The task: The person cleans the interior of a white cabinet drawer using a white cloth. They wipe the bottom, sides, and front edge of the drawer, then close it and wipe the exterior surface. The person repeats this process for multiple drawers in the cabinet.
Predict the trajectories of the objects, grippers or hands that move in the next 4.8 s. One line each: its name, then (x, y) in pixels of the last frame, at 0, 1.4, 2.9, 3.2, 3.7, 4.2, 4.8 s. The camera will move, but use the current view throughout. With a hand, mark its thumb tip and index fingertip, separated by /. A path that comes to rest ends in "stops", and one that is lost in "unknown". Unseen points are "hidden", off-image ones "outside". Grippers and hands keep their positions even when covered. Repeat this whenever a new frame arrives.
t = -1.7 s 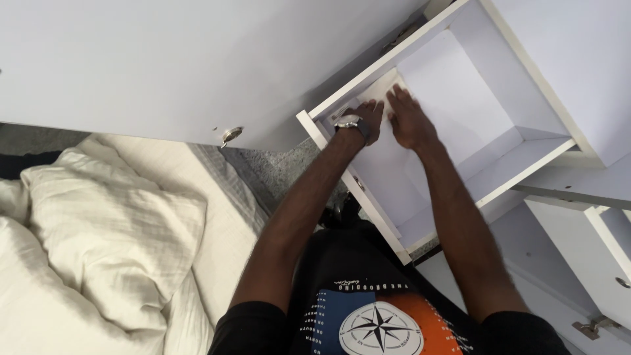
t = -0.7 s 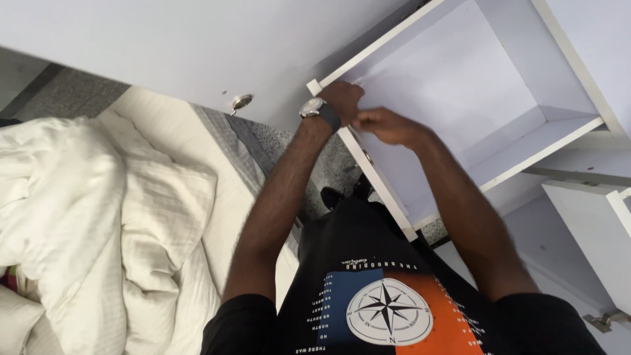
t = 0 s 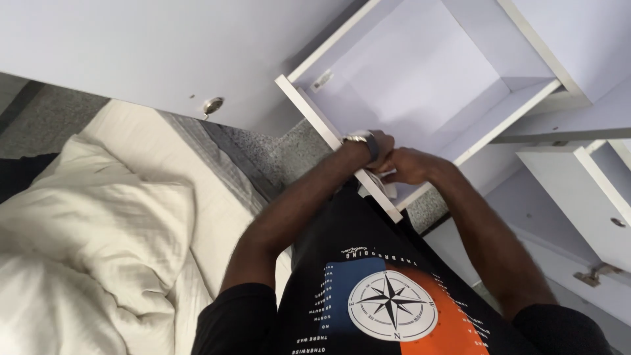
white cloth: (383, 180) (386, 161) (507, 142) (498, 151) (460, 201) (434, 163) (367, 109)
left hand: (379, 166)/(379, 158) (381, 176)/(390, 164) (513, 130)/(512, 124) (496, 140)/(496, 134) (453, 188)/(453, 185) (440, 181)/(445, 170) (348, 115)/(337, 93)
right hand: (384, 182)/(377, 176) (386, 196)/(383, 188) (521, 141)/(516, 133) (517, 147)/(512, 135) (478, 188)/(472, 190) (443, 191)/(446, 182) (397, 118)/(394, 109)

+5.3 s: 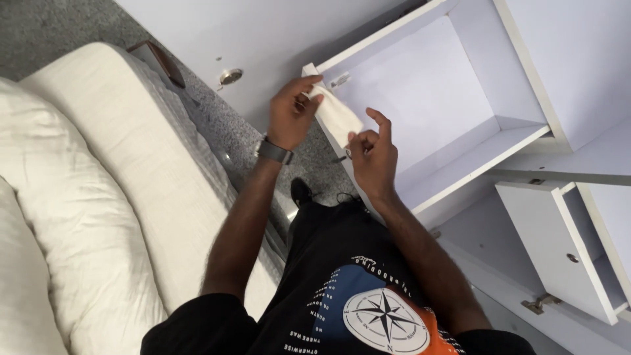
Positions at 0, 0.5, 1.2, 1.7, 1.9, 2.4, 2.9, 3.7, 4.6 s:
white cloth: (336, 116) (337, 105) (336, 82) (334, 96) (333, 129) (347, 188) (354, 239) (390, 210) (426, 185)
left hand: (321, 95)/(321, 75) (325, 84)/(343, 69) (320, 79)/(338, 66) (324, 86)/(331, 78) (329, 119)/(333, 117) (342, 179)/(345, 177) (342, 228)/(347, 222) (383, 201)/(384, 199) (419, 179)/(421, 175)
right hand: (351, 134)/(367, 111) (347, 127)/(358, 111) (336, 97)/(341, 92) (331, 110)/(335, 81) (336, 145)/(338, 124) (348, 196)/(351, 184) (361, 244)/(359, 234) (406, 213)/(407, 205) (440, 189)/(440, 180)

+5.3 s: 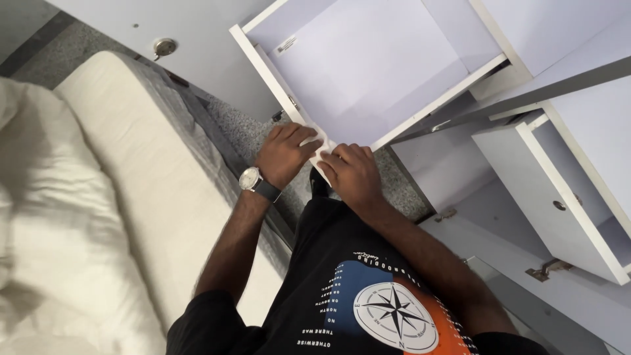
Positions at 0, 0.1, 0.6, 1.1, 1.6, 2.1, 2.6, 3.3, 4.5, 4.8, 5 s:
white cloth: (319, 147) (313, 146) (336, 143) (455, 104) (539, 47) (559, 29) (537, 61) outside stops
white drawer: (367, 67) (367, 67) (375, 58) (448, 27) (489, 1) outside outside stops
small metal keys: (277, 115) (277, 115) (277, 115) (277, 115) (277, 115) (277, 115) (277, 115) (277, 115) (480, 3) outside outside
left hand: (311, 149)/(317, 138) (304, 151)/(312, 142) (327, 155)/(336, 150) (427, 115)/(438, 108) (506, 61)/(520, 54) (524, 42)/(537, 36) (503, 70)/(506, 67) outside (484, 3)/outside (487, 1)/outside outside
right hand: (320, 165)/(322, 156) (313, 166)/(318, 157) (338, 166)/(341, 160) (440, 127)/(444, 118) (526, 65)/(531, 55) (551, 44)/(554, 41) (533, 73)/(534, 66) (514, 22)/outside (483, 16)/(474, 17) (483, 9)/(474, 11) outside/(480, 1)

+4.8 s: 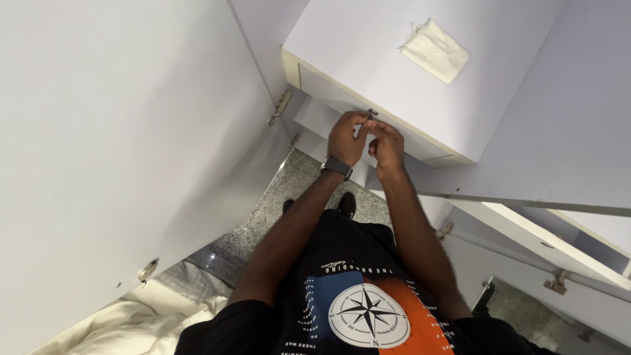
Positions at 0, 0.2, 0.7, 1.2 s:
small metal keys: (368, 117) (366, 115) (369, 116) (354, 101)
left hand: (369, 123)/(366, 117) (366, 120)/(361, 124) (372, 123)/(359, 124) (353, 111)/(349, 107)
right hand: (372, 123)/(366, 124) (372, 117)/(365, 122) (368, 116)/(365, 126) (353, 114)/(352, 110)

